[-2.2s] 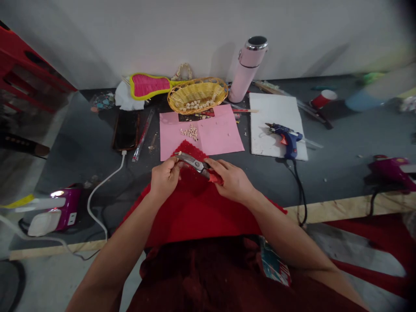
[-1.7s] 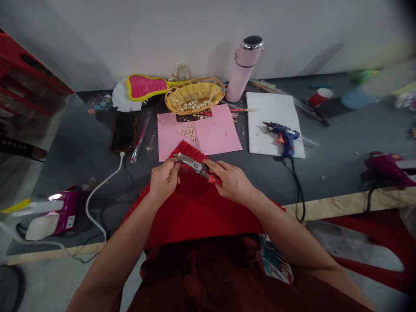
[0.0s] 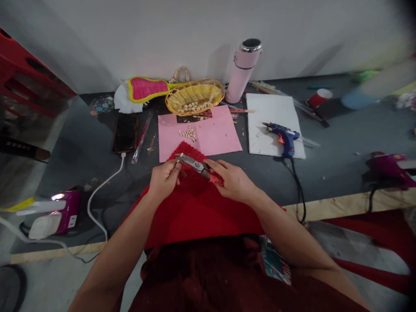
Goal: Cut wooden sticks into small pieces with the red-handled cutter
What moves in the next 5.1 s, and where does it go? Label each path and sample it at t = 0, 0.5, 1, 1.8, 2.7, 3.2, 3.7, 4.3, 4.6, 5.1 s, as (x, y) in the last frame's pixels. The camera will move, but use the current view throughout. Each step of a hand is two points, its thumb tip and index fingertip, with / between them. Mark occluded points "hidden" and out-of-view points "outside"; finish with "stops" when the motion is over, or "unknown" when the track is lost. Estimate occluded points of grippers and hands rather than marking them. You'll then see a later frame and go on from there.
left hand: (180, 164)/(186, 171) (178, 163)/(182, 162) (179, 165)/(184, 169) (180, 165)/(185, 172) (179, 164)/(184, 170) (181, 165)/(183, 164) (179, 164)/(185, 169) stops

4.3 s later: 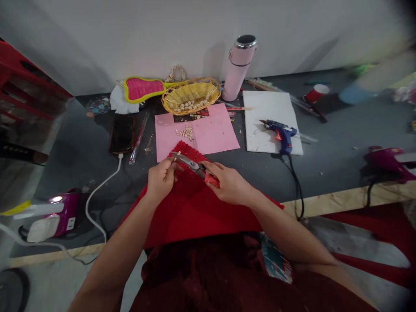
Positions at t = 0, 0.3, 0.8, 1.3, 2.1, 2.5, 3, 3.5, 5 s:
red-handled cutter: (201, 171) (202, 170) (201, 171) (201, 171) (203, 171) (203, 165) (191, 162) stops
small cut wooden piece: (212, 146) (212, 146) (212, 146) (212, 146) (212, 146) (212, 146) (212, 146) (208, 144) (185, 165)
left hand: (175, 163)/(181, 166) (178, 164)/(184, 170) (180, 163)/(183, 168) (179, 164)/(184, 171) (177, 160)/(181, 164) (174, 159)/(179, 158) (180, 163)/(183, 157) (180, 165)/(183, 156) (180, 166)/(186, 159)
right hand: (209, 182)/(200, 163) (215, 180)/(201, 159) (212, 180)/(201, 162) (214, 180)/(201, 159) (210, 182)/(200, 167) (208, 176)/(205, 158) (229, 153)/(224, 144) (211, 143)/(213, 142) (191, 163)/(193, 162)

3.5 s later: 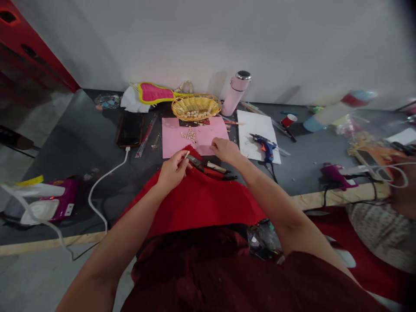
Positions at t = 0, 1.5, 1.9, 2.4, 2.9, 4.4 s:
thin wooden stick: (187, 155) (189, 156) (197, 163) stops
small cut wooden piece: (211, 146) (199, 156) (202, 159) stops
left hand: (188, 160)/(190, 153) (191, 160)/(194, 156) (198, 164)/(199, 165) stops
right hand: (211, 147)/(213, 147) (201, 157)/(201, 157) (201, 163)/(202, 163) stops

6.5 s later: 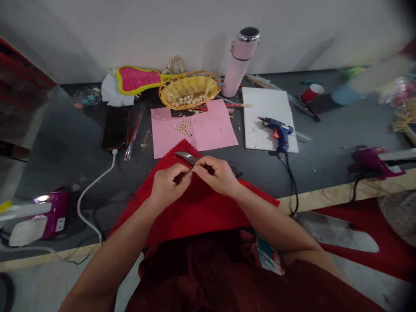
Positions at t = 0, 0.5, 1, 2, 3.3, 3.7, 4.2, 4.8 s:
red-handled cutter: (194, 160) (194, 160) (194, 160) (209, 149) (200, 166) (201, 167) stops
thin wooden stick: (190, 171) (185, 165) (179, 162) (177, 155) (174, 153) (175, 155) (176, 156) (175, 159)
small cut wooden piece: (193, 169) (191, 167) (188, 125) hidden hidden hidden hidden hidden
left hand: (190, 174)/(190, 175) (183, 168)/(185, 171) (177, 164)/(179, 167) (177, 158)/(178, 162) (174, 156)/(176, 156) (176, 158)/(178, 157) (177, 160)/(183, 163) (178, 161)/(183, 169)
right hand: (196, 168)/(195, 172) (194, 165)/(194, 168) (190, 130)/(189, 129) (216, 153)/(215, 155) (209, 173)/(204, 171) (209, 176)/(201, 156) (211, 174)/(203, 161) (211, 174)/(201, 160)

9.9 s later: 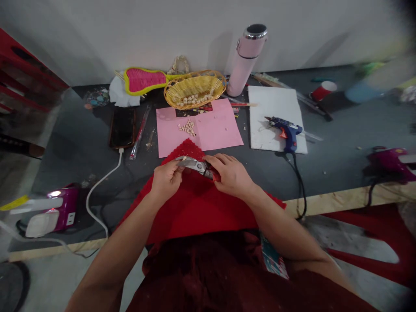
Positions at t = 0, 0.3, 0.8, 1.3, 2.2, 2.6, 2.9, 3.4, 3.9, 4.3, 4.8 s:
red-handled cutter: (205, 169) (204, 171) (207, 160) (209, 163) (206, 166) stops
thin wooden stick: (181, 161) (180, 162) (180, 159) (187, 162) (186, 165) (195, 173) (201, 178) (203, 178) (191, 164) stops
left hand: (182, 166)/(187, 171) (182, 166)/(186, 174) (182, 161)/(187, 158) (186, 164)/(189, 162) (187, 166)/(191, 166) (192, 176)/(197, 174) (199, 180)/(201, 181) (201, 180)/(206, 179) (191, 167)/(195, 163) stops
right hand: (214, 174)/(204, 159) (214, 174)/(204, 163) (211, 167)/(209, 153) (217, 160)/(213, 147) (236, 133)/(237, 118) (244, 138)/(213, 127) (242, 144)/(211, 132) (238, 143)/(210, 149) (230, 138)/(225, 131) (228, 130)/(224, 129) (222, 126)/(217, 124)

